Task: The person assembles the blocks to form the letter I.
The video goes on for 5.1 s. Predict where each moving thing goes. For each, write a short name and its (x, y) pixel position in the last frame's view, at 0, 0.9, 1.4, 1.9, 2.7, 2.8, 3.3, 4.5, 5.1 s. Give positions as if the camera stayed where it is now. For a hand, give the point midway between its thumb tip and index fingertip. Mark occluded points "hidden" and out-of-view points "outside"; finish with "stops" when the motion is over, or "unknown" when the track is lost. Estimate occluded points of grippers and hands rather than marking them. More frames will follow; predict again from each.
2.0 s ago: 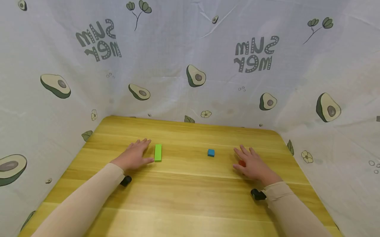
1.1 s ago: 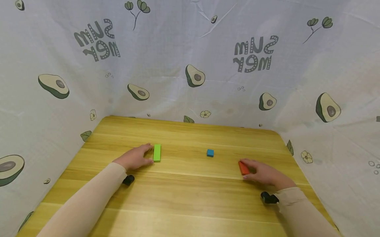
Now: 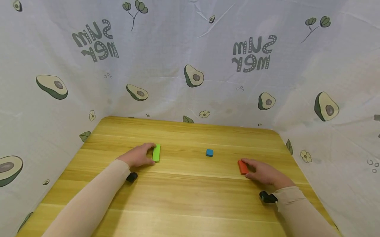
long green block: (156, 153) (156, 153) (156, 153) (160, 155) (177, 160) (179, 161) (189, 167) (192, 168) (192, 168)
left hand: (162, 154) (162, 155) (162, 155) (166, 157) (184, 164) (185, 164) (196, 170) (199, 169) (199, 169)

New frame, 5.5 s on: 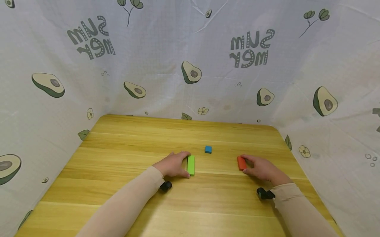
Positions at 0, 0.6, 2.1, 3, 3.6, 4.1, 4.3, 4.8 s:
red rectangular block: (242, 163) (242, 163) (234, 164) (208, 176) (197, 180) (194, 183) stops
right hand: (250, 164) (250, 165) (241, 166) (214, 177) (204, 181) (201, 184) stops

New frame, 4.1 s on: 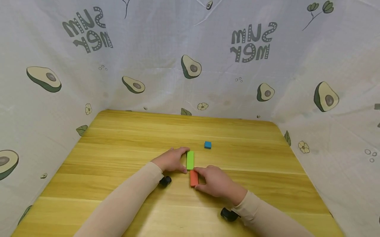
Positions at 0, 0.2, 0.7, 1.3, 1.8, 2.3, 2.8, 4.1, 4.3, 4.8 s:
left hand: (196, 161) (197, 160) (197, 160) (196, 160) (196, 160) (196, 160) (196, 160) (197, 165) (198, 168) (198, 170)
right hand: (201, 179) (200, 179) (199, 180) (199, 179) (199, 179) (200, 178) (200, 178) (212, 166) (216, 161) (220, 150)

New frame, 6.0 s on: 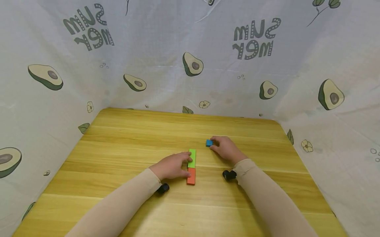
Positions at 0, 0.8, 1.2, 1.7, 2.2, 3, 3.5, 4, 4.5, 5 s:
small blue cube: (209, 143) (209, 143) (206, 143) (200, 142) (194, 142) stops
right hand: (217, 144) (216, 144) (214, 143) (207, 143) (202, 142) stops

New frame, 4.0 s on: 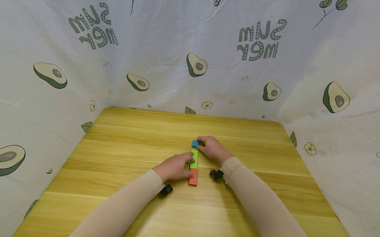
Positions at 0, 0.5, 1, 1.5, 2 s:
right hand: (203, 144) (203, 144) (204, 143) (207, 148) (205, 155)

